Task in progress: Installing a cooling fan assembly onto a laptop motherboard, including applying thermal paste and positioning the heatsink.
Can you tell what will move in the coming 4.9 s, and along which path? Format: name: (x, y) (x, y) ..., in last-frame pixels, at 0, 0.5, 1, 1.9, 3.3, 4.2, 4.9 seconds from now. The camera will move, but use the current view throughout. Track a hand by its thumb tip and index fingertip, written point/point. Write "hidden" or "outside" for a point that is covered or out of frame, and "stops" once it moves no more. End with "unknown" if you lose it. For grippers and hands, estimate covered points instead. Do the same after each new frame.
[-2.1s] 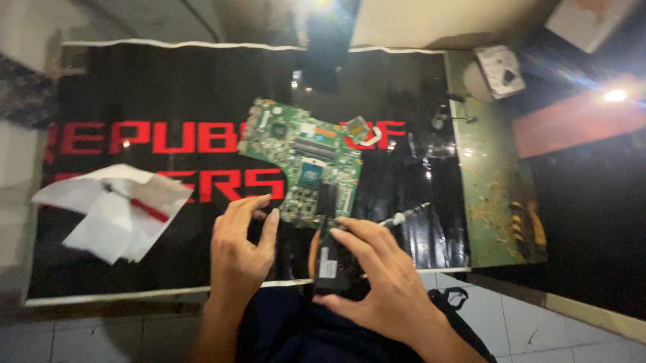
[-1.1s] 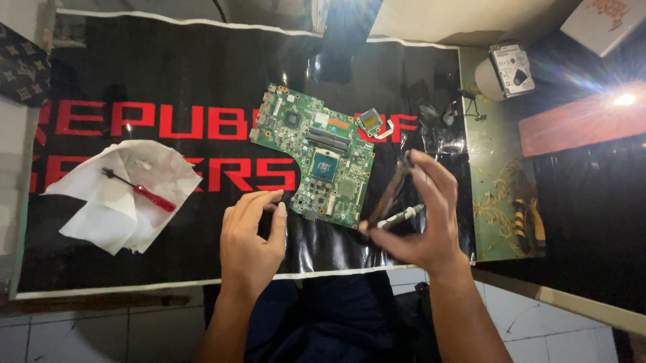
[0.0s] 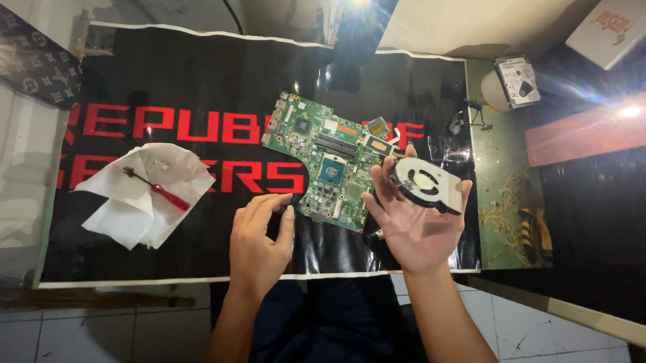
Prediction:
laptop cooling fan with heatsink: (419, 182) (412, 179) (384, 187) (351, 192) (309, 197) (304, 195) (312, 191)
black and white precision screwdriver: (378, 234) (378, 234) (378, 234) (378, 234) (378, 234) (384, 227) (110, 213)
left hand: (291, 216)/(290, 198) (288, 216)/(288, 198) (351, 222)/(340, 202) (328, 206)/(333, 192) (284, 216)/(289, 204) (286, 214)/(291, 198) (303, 202)/(303, 196)
right hand: (470, 183)/(411, 150) (465, 180)/(406, 150) (437, 190)/(389, 156) (434, 213)/(430, 173) (458, 173)/(469, 139) (405, 233)/(393, 217) (129, 229)/(134, 223)

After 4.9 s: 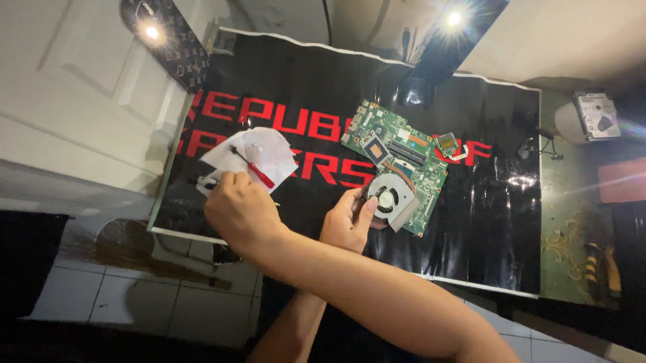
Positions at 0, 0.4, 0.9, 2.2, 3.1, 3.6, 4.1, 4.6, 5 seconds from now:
laptop cooling fan with heatsink: (390, 192) (389, 193) (390, 196) (431, 204) (414, 198) (416, 201) (420, 201) (420, 193) (423, 188)
small red screwdriver: (254, 169) (262, 168) (273, 167) (505, 224) (514, 212) (501, 210) (497, 212) (453, 219) (421, 225)
black and white precision screwdriver: (209, 184) (236, 195) stops
left hand: (381, 200)/(378, 196) (375, 201)/(372, 194) (373, 200)/(370, 191) (405, 215)/(405, 195) (404, 207)/(404, 185) (410, 214)/(408, 187) (411, 222)/(409, 189) (414, 229)/(410, 187) (417, 232)/(418, 204)
right hand: (227, 198)/(231, 194) (263, 174)/(265, 174) (291, 182)/(294, 172) (473, 228)/(468, 196) (494, 210)/(494, 202) (485, 199)/(484, 200) (479, 195)/(475, 196) (430, 210)/(429, 209) (417, 206)/(407, 204)

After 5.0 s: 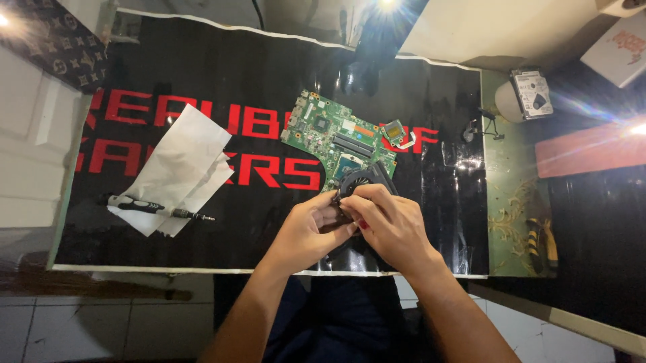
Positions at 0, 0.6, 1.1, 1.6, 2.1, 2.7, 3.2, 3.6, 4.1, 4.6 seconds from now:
laptop cooling fan with heatsink: (363, 183) (358, 183) (357, 184) (356, 185) (360, 199) (358, 197) (351, 199) stops
small red screwdriver: (362, 224) (363, 223) (366, 223) (368, 223) (457, 197) (406, 194) (371, 217) stops
right hand: (356, 205)/(346, 203) (353, 202)/(342, 197) (350, 200)/(340, 196) (350, 202)/(342, 199) (435, 189)/(434, 161) (394, 194)/(391, 180) (344, 202)/(351, 180) stops

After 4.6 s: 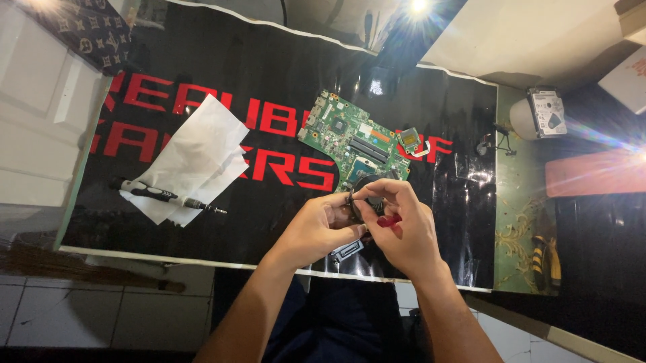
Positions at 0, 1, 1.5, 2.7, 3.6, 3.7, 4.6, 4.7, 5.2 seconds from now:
laptop cooling fan with heatsink: (369, 206) (370, 207) (370, 205) (369, 207) (366, 212) (365, 214) (371, 218) (370, 222) (369, 229)
small red screwdriver: (389, 221) (428, 212) (421, 204) (413, 206) (388, 200) (385, 200) hidden hidden hidden
left hand: (368, 233)/(374, 205) (364, 221)/(369, 195) (363, 217)/(370, 195) (365, 219)/(369, 194) (363, 217)/(369, 198) (365, 219)/(370, 201) (370, 222)/(377, 207) stops
right hand: (364, 206)/(370, 186) (408, 207)/(436, 198) (406, 199)/(434, 184) (391, 205)/(433, 182) (369, 201)/(396, 171) (366, 202)/(383, 170) (384, 208)/(383, 206) (382, 207)/(390, 211) (392, 209)/(389, 209)

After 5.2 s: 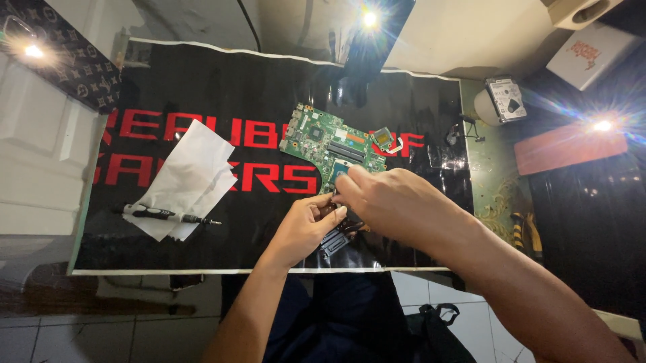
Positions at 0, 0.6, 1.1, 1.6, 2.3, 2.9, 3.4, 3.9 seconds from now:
laptop cooling fan with heatsink: (347, 218) (354, 202) (355, 204) (347, 209) (351, 206) (348, 209) (362, 193) (342, 173)
small red screwdriver: hidden hidden hidden hidden hidden hidden (467, 197) (461, 226)
left hand: (347, 211)/(353, 201) (350, 202)/(357, 193) (351, 199)/(358, 189) (348, 203)/(357, 190) (350, 202)/(359, 190) (348, 204)/(356, 188) (355, 202)/(359, 181) (333, 183)/(333, 165)
right hand: (361, 194)/(358, 195) (382, 182)/(370, 183) (377, 179)/(368, 177) (371, 187)/(367, 186) (370, 187)/(366, 193) (364, 184)/(359, 195) (462, 200)/(449, 204) (448, 223)/(455, 212)

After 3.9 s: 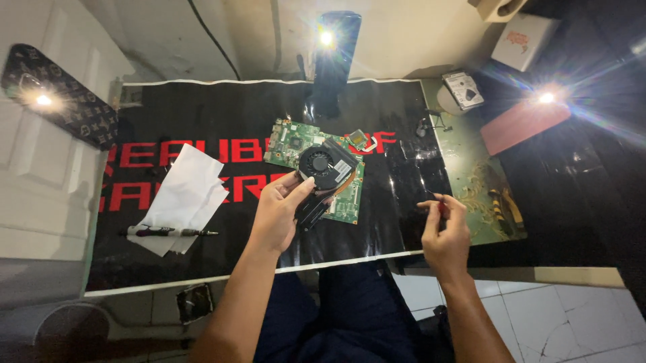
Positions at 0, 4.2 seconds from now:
laptop cooling fan with heatsink: (325, 171) (393, 186)
small red screwdriver: (442, 208) (433, 220)
right hand: (430, 207)/(435, 196) (414, 207)/(412, 202)

